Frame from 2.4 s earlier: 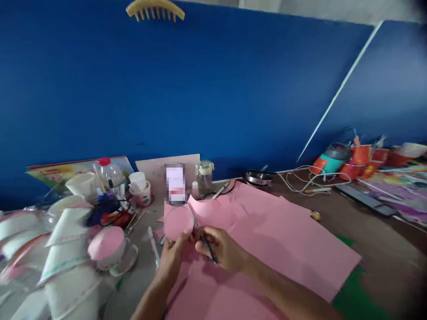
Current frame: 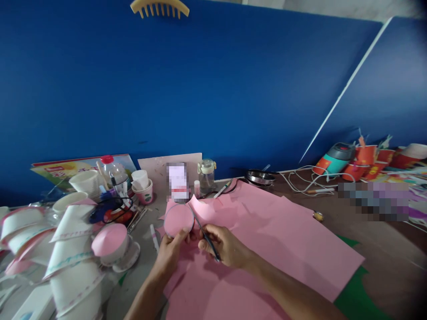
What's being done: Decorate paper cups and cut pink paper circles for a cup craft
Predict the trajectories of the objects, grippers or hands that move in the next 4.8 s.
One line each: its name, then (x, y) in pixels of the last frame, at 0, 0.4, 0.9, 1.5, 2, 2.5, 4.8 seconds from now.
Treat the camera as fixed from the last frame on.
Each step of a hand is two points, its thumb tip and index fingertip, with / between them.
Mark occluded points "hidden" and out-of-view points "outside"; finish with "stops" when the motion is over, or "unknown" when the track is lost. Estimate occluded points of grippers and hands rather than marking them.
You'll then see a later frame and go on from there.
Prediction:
left hand: (190, 225)/(186, 242) (189, 225)/(185, 241) (188, 226)/(183, 242) (184, 222)/(186, 226) (183, 223)/(184, 227) (183, 223)/(185, 228) (185, 225)/(186, 230)

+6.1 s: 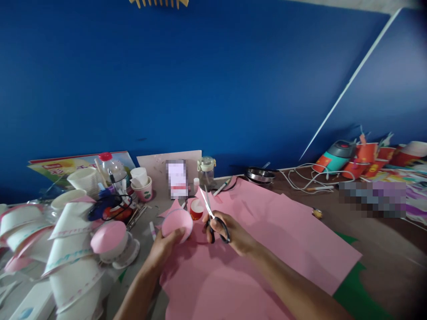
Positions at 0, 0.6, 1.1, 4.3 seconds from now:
pink paper circle: (177, 226) (194, 247) (197, 225) (180, 223)
black-handled scissors: (213, 218) (217, 215) (221, 208) (199, 237)
left hand: (184, 226)/(183, 225) (200, 249)/(196, 244) (195, 226)/(192, 235) (185, 220)/(188, 218)
right hand: (210, 219)/(205, 225) (205, 228)/(210, 213) (214, 215)/(215, 205) (191, 244)/(198, 245)

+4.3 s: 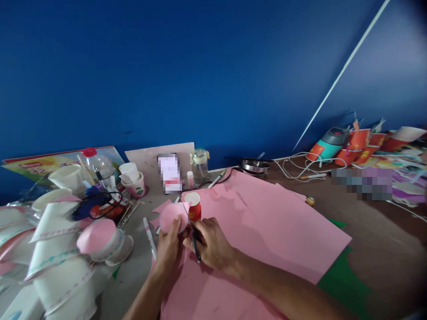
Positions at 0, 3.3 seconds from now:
left hand: (178, 214)/(181, 212) (172, 216)/(173, 220)

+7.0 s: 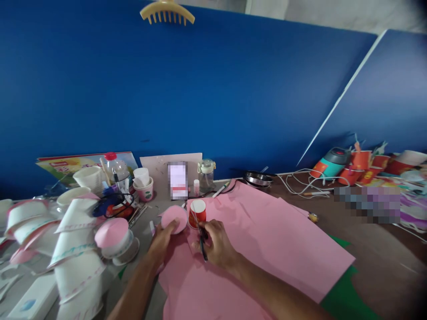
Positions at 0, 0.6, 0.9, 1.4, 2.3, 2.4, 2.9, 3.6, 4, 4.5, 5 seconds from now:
pink paper circle: (174, 219) (170, 219) (162, 217) (164, 218) (188, 227) (192, 226) (201, 254) (198, 259) (192, 264) (189, 265) (195, 261)
black-handled scissors: (200, 233) (208, 234) (207, 247) (204, 248) (207, 244) stops
left hand: (181, 217)/(180, 217) (180, 216)/(178, 215) (172, 214)/(169, 213) (177, 215)/(172, 215) (186, 227)/(184, 233) (184, 225)/(180, 234) (192, 236)/(195, 237) (200, 251)/(198, 245) (195, 257)/(199, 248) (194, 259)/(202, 251) (195, 262)/(204, 251)
right hand: (195, 242)/(197, 230) (204, 244)/(207, 239) (212, 262)/(213, 249) (210, 256)/(208, 246) (202, 219)/(202, 217) (206, 218)/(205, 213) (206, 244)/(202, 237) (216, 210)/(216, 211) (207, 220)/(208, 207) (196, 222)/(200, 193) (192, 207)/(196, 189)

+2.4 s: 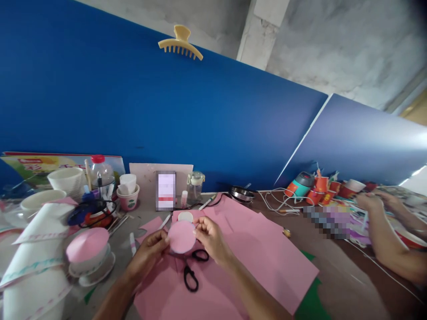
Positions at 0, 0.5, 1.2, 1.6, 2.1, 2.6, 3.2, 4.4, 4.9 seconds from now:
pink paper circle: (181, 237) (187, 270) (185, 276) (181, 284) (179, 285) (186, 280) (185, 283) hidden hidden
left hand: (172, 237)/(166, 247) (178, 249)/(180, 251) (184, 266)/(183, 260) (179, 273)/(184, 263) (177, 276)/(186, 267) (177, 279)/(188, 267) (176, 280)/(187, 268) (184, 257)/(189, 253) unknown
right hand: (194, 231)/(193, 225) (192, 258)/(188, 251) (203, 223)/(203, 224) (194, 233)/(196, 219) (183, 235)/(189, 205) (180, 219)/(186, 200) (159, 218)/(159, 200) (63, 178)/(70, 177) (65, 179)/(67, 181)

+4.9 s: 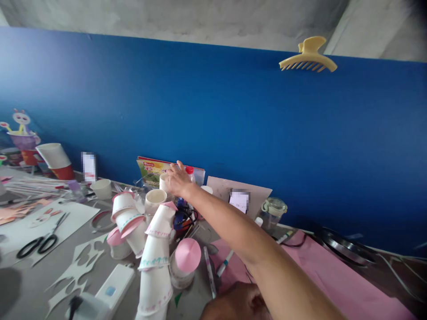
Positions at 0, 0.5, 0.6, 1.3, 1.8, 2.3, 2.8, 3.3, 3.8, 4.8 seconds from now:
plain white paper cup: (167, 182) (181, 164) (199, 176) (277, 288) (277, 308) (264, 294) outside outside outside outside
white marker with teal band: (225, 263) (225, 263) (225, 263) (225, 263) (225, 263) (225, 263) (225, 263) (225, 263) (222, 265) (285, 273)
right hand: (168, 181)/(168, 181) (186, 165)/(184, 169) (210, 175)/(205, 182) (284, 268)/(272, 270) outside/(272, 282) (291, 308)/(276, 281) (307, 254)/(300, 249) (290, 261)/(280, 259) (227, 263)/(233, 274) (295, 273)/(298, 275)

